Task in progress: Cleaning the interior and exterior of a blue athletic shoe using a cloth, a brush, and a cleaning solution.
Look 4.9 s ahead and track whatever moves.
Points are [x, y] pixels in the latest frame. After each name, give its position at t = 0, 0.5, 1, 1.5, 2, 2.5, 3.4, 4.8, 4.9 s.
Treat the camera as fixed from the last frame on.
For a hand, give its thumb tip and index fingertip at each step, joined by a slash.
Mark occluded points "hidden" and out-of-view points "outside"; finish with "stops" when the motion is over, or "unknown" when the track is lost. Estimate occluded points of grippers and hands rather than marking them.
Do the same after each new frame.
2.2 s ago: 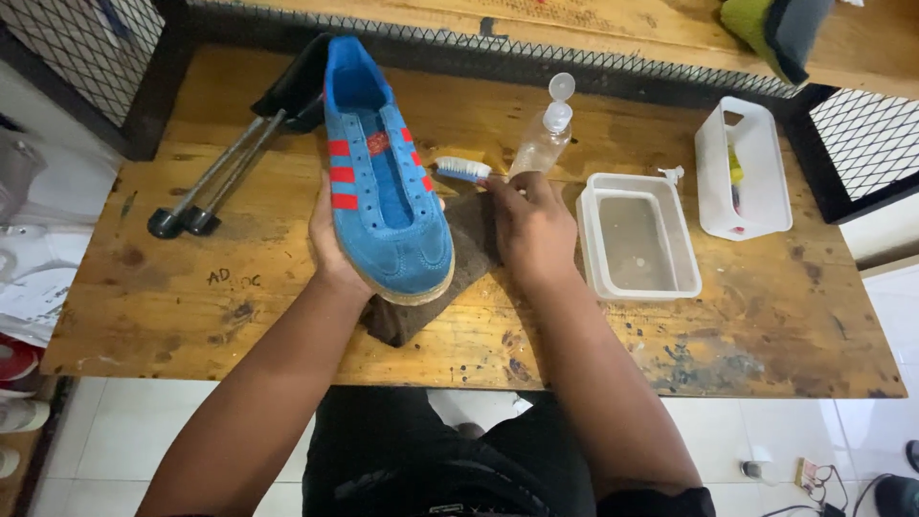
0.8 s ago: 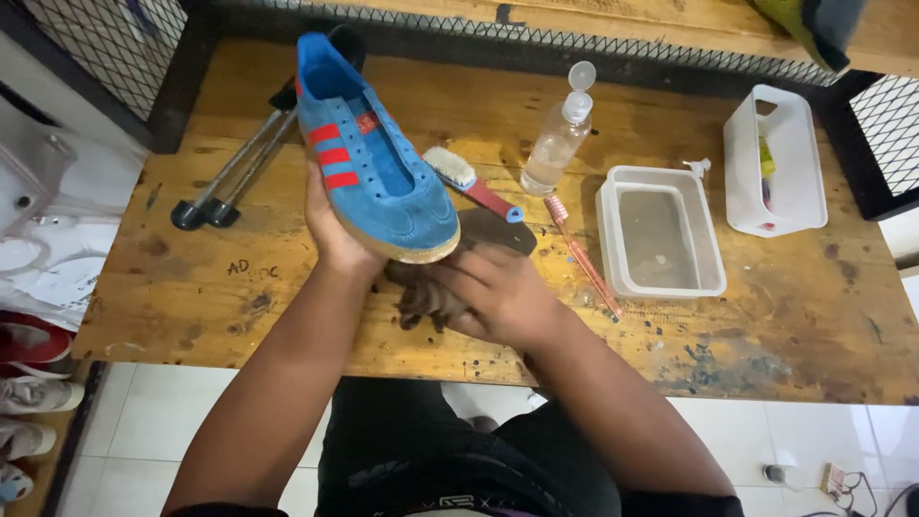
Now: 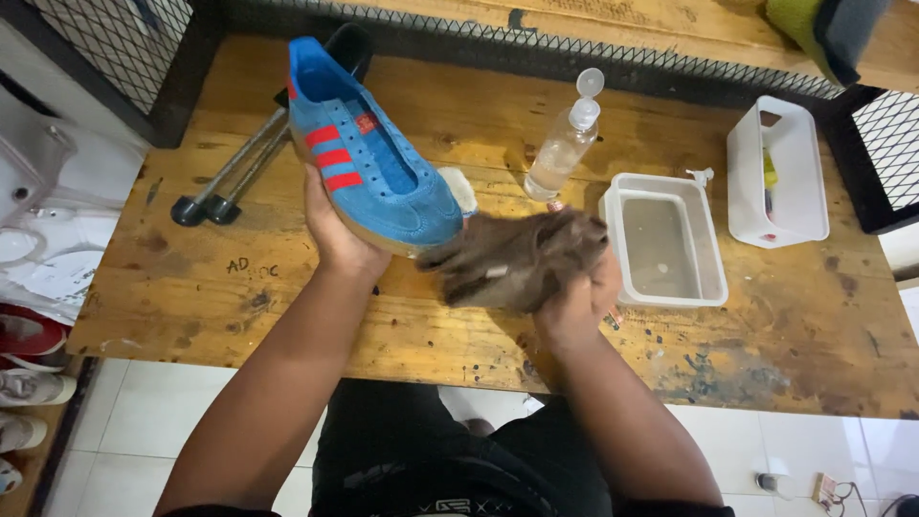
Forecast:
blue sneaker with red stripes: [368, 152] [350, 154] [364, 154] [381, 161] [399, 169] [413, 183] [402, 175] [356, 154] [354, 153]
brown cloth: [514, 260] [533, 230] [456, 260] [455, 276] [465, 276] [470, 268] [480, 254] [438, 309] [434, 299]
left hand: [299, 158]/[344, 143] [288, 177]/[325, 152] [314, 179]/[360, 162] [324, 157]/[373, 151] [346, 160]/[386, 159] [363, 164]/[394, 164] [344, 167]/[380, 166] [292, 177]/[339, 149] [290, 176]/[335, 146]
right hand: [561, 244]/[551, 252] [569, 245]/[572, 226] [439, 295]/[429, 295] [461, 311]/[452, 312] [470, 307]/[463, 303] [471, 292]/[472, 284] [484, 274]/[481, 238] [429, 331]/[416, 329] [421, 343]/[410, 304]

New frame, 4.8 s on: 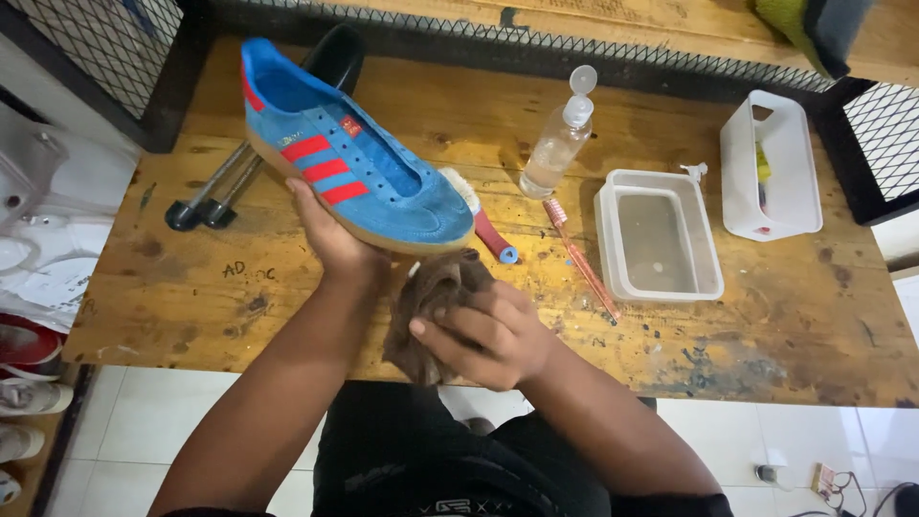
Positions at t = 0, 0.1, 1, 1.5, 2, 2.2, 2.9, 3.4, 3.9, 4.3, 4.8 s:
blue sneaker with red stripes: [347, 155] [346, 154] [313, 146] [321, 147] [306, 146] [306, 141] [319, 144] [316, 143] [331, 157] [391, 181] [449, 235]
brown cloth: [434, 309] [429, 299] [475, 264] [447, 280] [473, 272] [445, 299] [473, 262] [497, 257] [447, 274] [458, 285] [486, 235]
left hand: [284, 179]/[331, 151] [281, 179]/[327, 147] [256, 174]/[289, 137] [267, 180]/[302, 135] [244, 179]/[279, 131] [251, 177]/[281, 131] [250, 168]/[287, 133] [249, 154]/[292, 136] [281, 141]/[348, 116] [361, 145]/[419, 149] [406, 180]/[453, 188]
right hand: [425, 331]/[412, 329] [418, 343]/[405, 304] [485, 262]/[481, 236] [453, 286]/[432, 265] [482, 272]/[472, 244] [447, 323]/[435, 294] [504, 253]/[497, 226] [552, 222]/[564, 202] [479, 222]/[491, 187] [499, 224]/[508, 197] [502, 219]/[508, 189]

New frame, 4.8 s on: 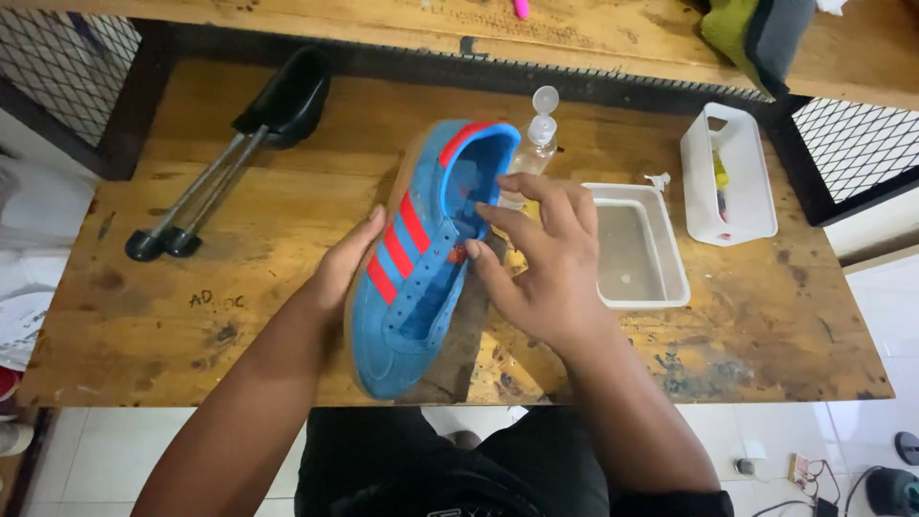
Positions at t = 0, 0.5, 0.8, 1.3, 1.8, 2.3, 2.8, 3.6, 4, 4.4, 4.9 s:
blue sneaker with red stripes: [424, 256] [426, 250] [406, 232] [401, 237] [389, 233] [394, 242] [399, 268] [369, 287] [377, 276] [381, 287] [381, 267]
red and blue scrub brush: hidden hidden hidden hidden hidden hidden hidden [435, 185] [445, 199] [462, 216] [561, 219]
left hand: [378, 204]/[426, 209] [377, 206]/[425, 211] [358, 184]/[402, 184] [349, 190]/[389, 195] [334, 191]/[385, 200] [339, 197]/[384, 192] [349, 216]/[391, 217] [295, 257]/[313, 236] [333, 221]/[364, 212] [336, 230]/[360, 222] [337, 217]/[368, 211]
right hand: [473, 242]/[478, 212] [476, 250]/[477, 242] [461, 337]/[466, 332] [447, 406]/[423, 404] [433, 398]/[420, 400] [460, 270]/[478, 220] [460, 270]/[463, 259] [454, 274]/[442, 270] [451, 248]/[455, 225] [467, 259]/[469, 237] [568, 272]/[570, 260]

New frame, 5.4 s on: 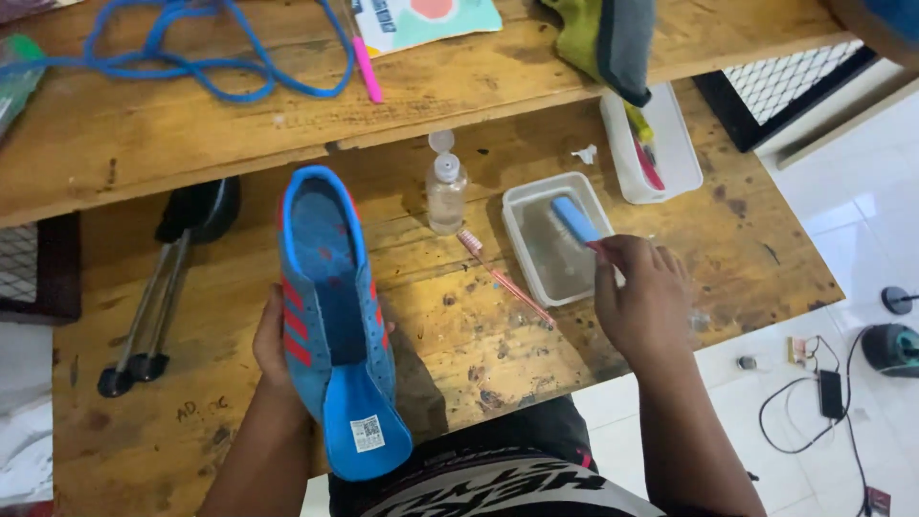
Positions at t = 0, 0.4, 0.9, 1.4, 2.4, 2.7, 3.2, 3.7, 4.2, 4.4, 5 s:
blue sneaker with red stripes: [336, 316] [346, 322] [348, 320] [349, 319] [347, 320] [345, 321] [344, 323] [349, 319] [353, 314] [343, 312] [362, 300]
red and blue scrub brush: [587, 234] [579, 242] [572, 242] [567, 237] [557, 238] [558, 240] [578, 232] stops
left hand: [283, 290]/[329, 273] [285, 285]/[338, 268] [279, 284]/[348, 279] [285, 285]/[348, 285] [286, 284]/[348, 280] [287, 284]/[347, 273] [288, 290]/[347, 271] [291, 283]/[347, 269] [289, 278]/[356, 270] [294, 280]/[346, 260] [320, 273]/[350, 248]
right hand: [593, 256]/[604, 244] [589, 260]/[592, 252] [577, 264]/[580, 258] [575, 254]/[576, 255] [572, 251]/[571, 264] [576, 249]/[569, 261] [592, 248]/[588, 241] [597, 252]/[636, 218] [596, 253]/[636, 217] [594, 252]/[629, 218] [593, 253]/[606, 229]

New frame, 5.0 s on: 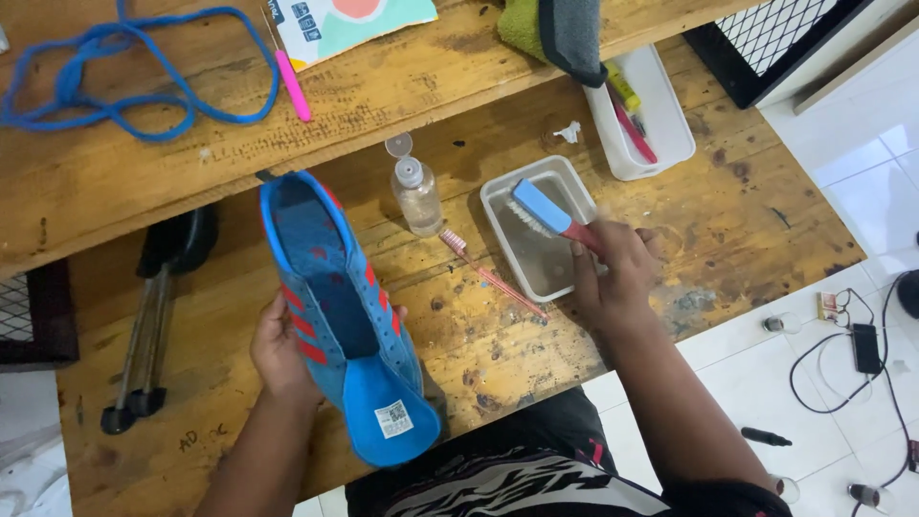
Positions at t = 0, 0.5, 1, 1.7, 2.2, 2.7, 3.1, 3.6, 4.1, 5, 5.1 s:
blue sneaker with red stripes: [342, 316] [347, 320] [347, 314] [346, 314] [349, 316] [354, 315] stops
red and blue scrub brush: [560, 221] [557, 222] [566, 218] [557, 220] [568, 218] [558, 221] [561, 220] [553, 222] [558, 216] [624, 225] [638, 229]
left hand: [295, 294]/[323, 264] [298, 293]/[345, 264] [271, 289]/[345, 266] [269, 290]/[354, 267] [270, 287]/[353, 267] [273, 300]/[333, 276] [271, 289]/[354, 265] [277, 291]/[361, 265] [276, 292]/[357, 263] [285, 303]/[335, 277] [283, 302]/[340, 274]
right hand: [577, 242]/[587, 216] [577, 241]/[574, 223] [582, 242]/[599, 210] [574, 241]/[576, 219] [578, 242]/[599, 209] [568, 242]/[577, 220] [575, 244]/[587, 216] [571, 242]/[570, 223] [574, 239]/[573, 224] [653, 249]/[646, 222] [659, 263]/[665, 237]

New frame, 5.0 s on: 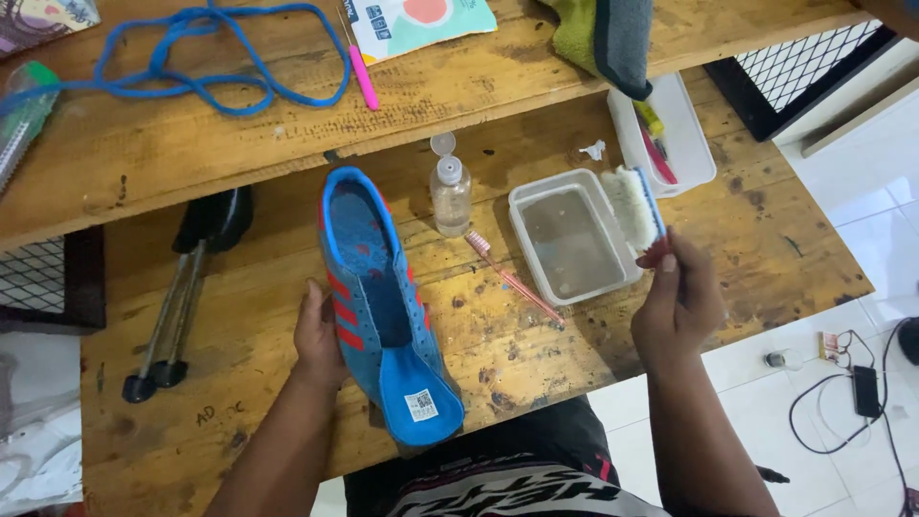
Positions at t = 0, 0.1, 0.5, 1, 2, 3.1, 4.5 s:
red and blue scrub brush: [648, 234] [661, 238] [676, 230] [567, 272] [455, 309] [460, 315] [460, 315]
clear flip-cap bottle: [451, 197] [451, 197] [451, 197] [451, 197] [451, 197] [446, 200] [463, 211]
right hand: [676, 257]/[670, 231] [681, 271]/[688, 246] [644, 257]/[633, 242] [601, 295]/[579, 280] [468, 334]/[473, 313] [444, 219]/[460, 180] [457, 232]/[437, 230]

